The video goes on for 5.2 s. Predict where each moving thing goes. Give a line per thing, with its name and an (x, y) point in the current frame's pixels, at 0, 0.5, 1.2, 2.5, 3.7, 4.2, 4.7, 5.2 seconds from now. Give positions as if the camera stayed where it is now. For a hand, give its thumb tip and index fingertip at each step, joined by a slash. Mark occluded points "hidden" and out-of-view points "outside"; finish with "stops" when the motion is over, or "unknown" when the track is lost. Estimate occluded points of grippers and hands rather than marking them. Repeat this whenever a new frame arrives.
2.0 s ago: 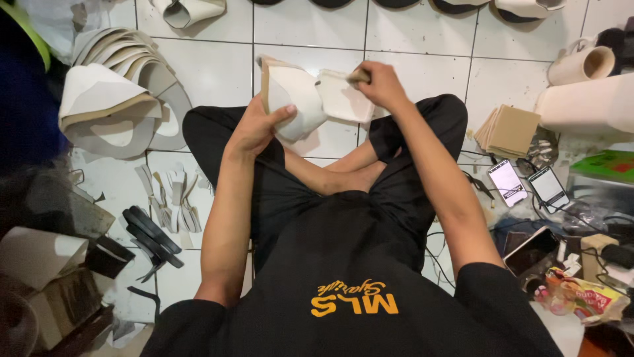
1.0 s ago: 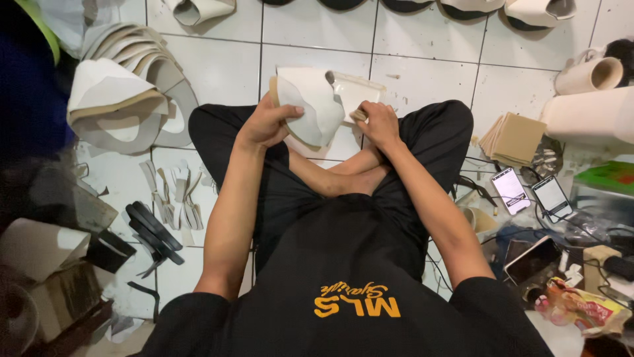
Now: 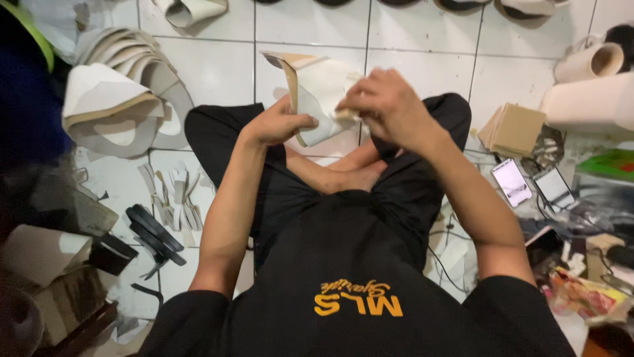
small tan foam glue applicator: (347, 112) (352, 109) (358, 87) (366, 77) (353, 114) (373, 100) (374, 103) (367, 100)
left hand: (318, 128)/(326, 110) (323, 119)/(328, 94) (333, 127)/(336, 116) (337, 122)/(338, 105) (311, 103)/(314, 81) (311, 107)/(314, 86) (312, 110)/(318, 90) (325, 123)/(330, 100)
right hand: (357, 114)/(340, 114) (355, 111)/(347, 107) (357, 92)/(354, 85) (363, 86)/(365, 77) (356, 119)/(350, 112) (368, 103)/(366, 100) (366, 104)/(367, 102) (373, 99)/(363, 96)

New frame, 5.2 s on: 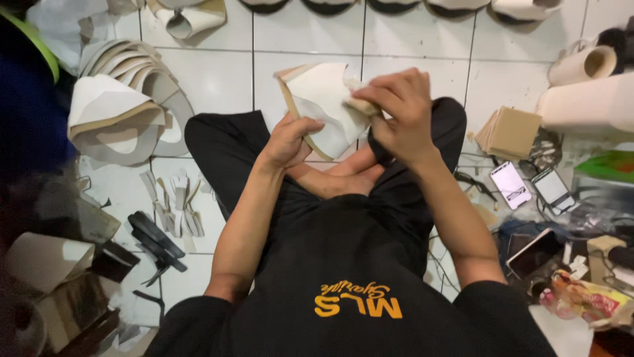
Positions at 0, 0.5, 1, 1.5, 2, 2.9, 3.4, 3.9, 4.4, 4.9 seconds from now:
white and tan shoe upper: (323, 105) (328, 104) (308, 104) (283, 97) (307, 88) (304, 84) (308, 87) (316, 86) (330, 103) (328, 106)
small tan foam glue applicator: (361, 104) (358, 98) (377, 62) (349, 93) (352, 114) (354, 117) (360, 108) (372, 66) (361, 59) (335, 114)
left hand: (322, 128)/(327, 106) (329, 135)/(328, 131) (296, 95)/(306, 87) (282, 103)/(279, 86) (305, 99)/(309, 81) (299, 87)/(314, 78) (288, 79)/(316, 71) (309, 90)/(324, 81) (316, 91)/(346, 97) (306, 91)/(349, 101)
right hand: (367, 104)/(357, 101) (359, 99)/(355, 96) (376, 72)/(372, 59) (347, 98)/(350, 94) (351, 128)/(353, 118) (352, 125)/(355, 120) (357, 118)/(361, 112) (363, 80)/(368, 69) (358, 74)/(360, 67) (336, 123)/(328, 114)

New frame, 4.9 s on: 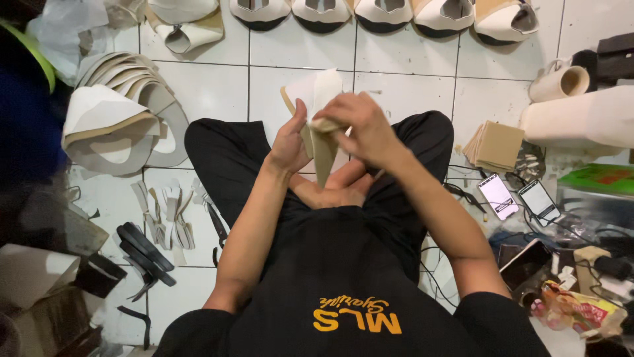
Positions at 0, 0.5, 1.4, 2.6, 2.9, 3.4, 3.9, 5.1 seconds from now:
white and tan shoe upper: (319, 117) (316, 113) (322, 130) (324, 129) (324, 127) (314, 116) (319, 123) (325, 105)
small tan foam glue applicator: (326, 125) (334, 125) (361, 122) (355, 111) (356, 108) (365, 109) (373, 108) (325, 130)
left hand: (298, 103)/(340, 113) (290, 97)/(339, 90) (288, 104)/(327, 89) (302, 110)/(336, 101) (304, 110)/(340, 103) (285, 87)/(329, 84) (285, 99)/(327, 95) (305, 90)/(353, 97)
right hand: (327, 134)/(319, 124) (327, 124)/(327, 118) (352, 119)/(356, 115) (355, 112)/(349, 104) (347, 112)/(352, 100) (367, 104)/(362, 104) (369, 112)/(363, 105) (335, 135)/(323, 126)

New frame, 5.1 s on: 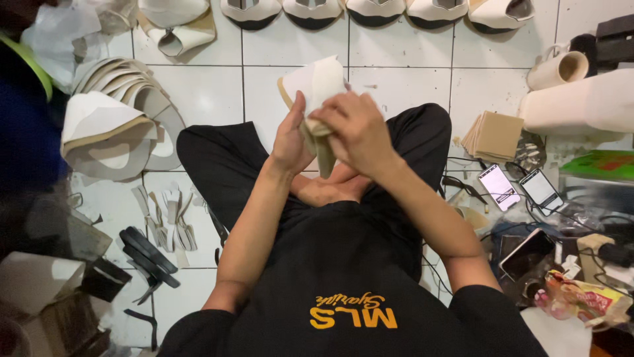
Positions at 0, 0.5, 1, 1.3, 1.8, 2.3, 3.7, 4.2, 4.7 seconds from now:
white and tan shoe upper: (317, 101) (311, 114) (309, 115) (282, 123) (261, 130) (277, 123) (295, 137) (298, 134) (305, 129)
small tan foam glue applicator: (318, 126) (354, 101) (359, 89) (343, 99) (335, 110) (356, 96) (332, 124) (343, 110) (341, 114)
left hand: (296, 86)/(345, 92) (277, 94)/(319, 84) (272, 93)/(313, 87) (222, 98)/(264, 83) (237, 112)/(253, 104) (270, 97)/(285, 103) (300, 96)/(306, 105) (286, 93)/(302, 99) (286, 102)/(300, 109)
right hand: (328, 130)/(315, 122) (352, 106)/(349, 100) (353, 92)/(355, 89) (340, 106)/(341, 99) (333, 117)/(337, 113) (352, 106)/(355, 92) (331, 118)/(334, 125) (339, 115)/(332, 107) (334, 116)/(331, 111)

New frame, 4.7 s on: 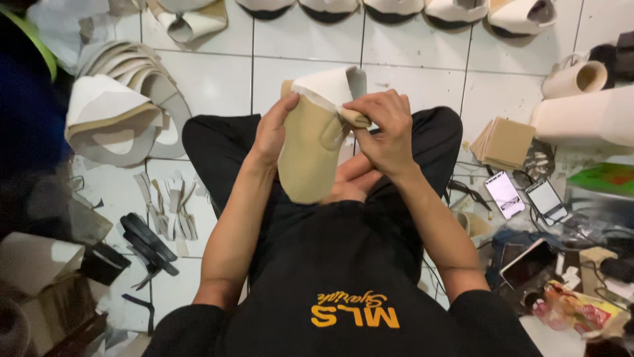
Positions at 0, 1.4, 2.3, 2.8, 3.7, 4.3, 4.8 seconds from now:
small tan foam glue applicator: (355, 117) (361, 111) (367, 112) (347, 114) (360, 107) (358, 112) (386, 86)
left hand: (298, 101)/(311, 108) (291, 112)/(314, 105) (285, 116)/(308, 109) (303, 118)/(327, 121) (308, 111)/(327, 103) (287, 108)/(326, 103) (285, 101)/(333, 93)
right hand: (347, 118)/(345, 113) (352, 114)/(356, 108) (354, 115)/(357, 107) (343, 115)/(339, 105) (352, 115)/(350, 104) (348, 116)/(347, 107) (373, 92)/(378, 84)

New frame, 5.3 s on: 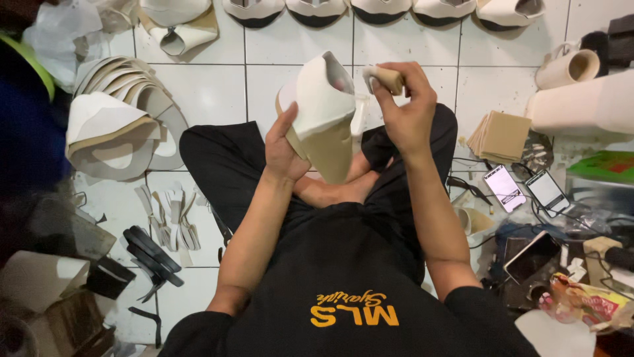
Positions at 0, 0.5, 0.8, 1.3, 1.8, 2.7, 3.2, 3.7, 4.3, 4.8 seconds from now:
white and tan shoe upper: (320, 117) (317, 105) (299, 100) outside outside outside stops
small tan foam glue applicator: (384, 79) (371, 77) (383, 75) (348, 131) (360, 130) (371, 129) (373, 140) (375, 141) (380, 143) (368, 121)
left hand: (295, 112)/(319, 95) (304, 106)/(327, 91) (282, 102)/(300, 86) (241, 4)/outside unknown
right hand: (376, 85)/(380, 77) (361, 83)/(360, 72) (373, 83)/(381, 76) (344, 137)/(346, 136) (353, 134)/(355, 129) (365, 134)/(368, 132) (370, 143)/(371, 140) (370, 145)/(371, 145) (377, 146)/(382, 145) (362, 125)/(366, 123)

